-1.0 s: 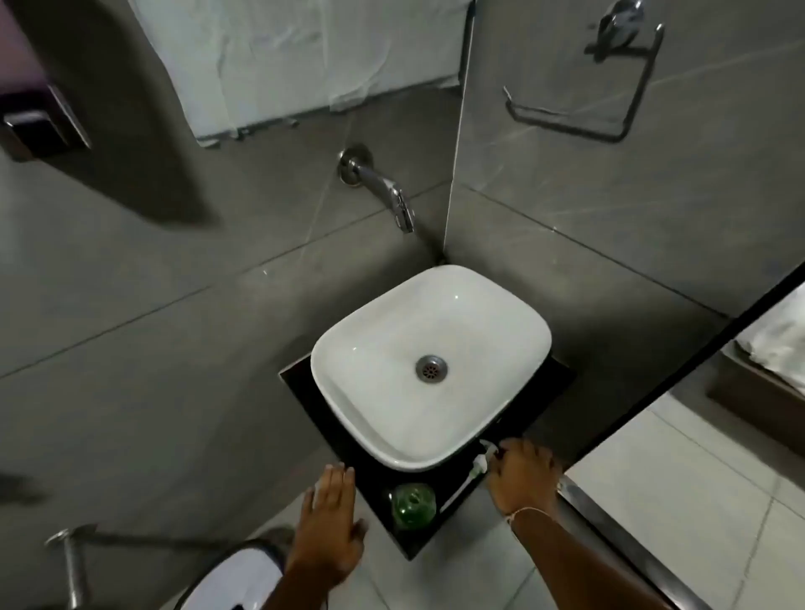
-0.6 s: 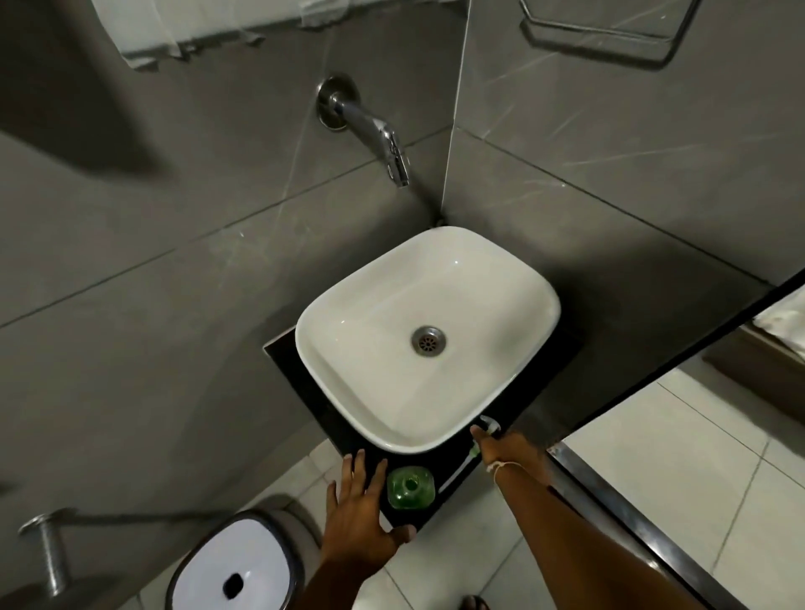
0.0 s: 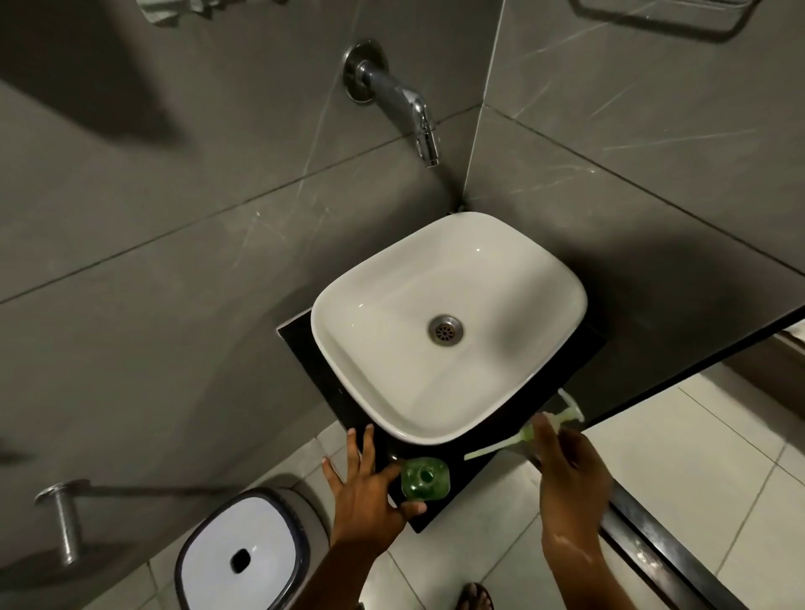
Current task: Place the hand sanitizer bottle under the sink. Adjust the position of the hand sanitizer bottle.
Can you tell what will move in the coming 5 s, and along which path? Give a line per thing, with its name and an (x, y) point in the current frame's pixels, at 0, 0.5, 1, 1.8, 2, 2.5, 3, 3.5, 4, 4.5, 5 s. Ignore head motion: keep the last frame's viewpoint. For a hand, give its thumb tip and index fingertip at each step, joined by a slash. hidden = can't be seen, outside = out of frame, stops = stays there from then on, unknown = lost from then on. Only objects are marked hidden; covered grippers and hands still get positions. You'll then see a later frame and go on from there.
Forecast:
white pump dispenser top with tube: (530, 433) (443, 457) (427, 472) (431, 471) (432, 479) (427, 481) (425, 477) (431, 469) (432, 477) stops
left hand: (430, 505)/(407, 465) (426, 506)/(407, 459) (415, 503)/(403, 463) (417, 502)/(405, 470) (409, 502)/(403, 472) (409, 503)/(405, 470) (414, 502)/(403, 468) (413, 500)/(405, 465) (414, 501)/(404, 466) (414, 503)/(404, 466) (425, 504)/(404, 467)
right hand: (536, 418)/(532, 433) (433, 464)/(453, 453) (408, 482)/(436, 480) (406, 480)/(432, 474) (394, 478)/(437, 471) (396, 485)/(423, 456) (406, 489)/(424, 463) (402, 480)/(429, 465) (398, 482)/(430, 475) (399, 487)/(426, 470) (428, 478)/(424, 455)

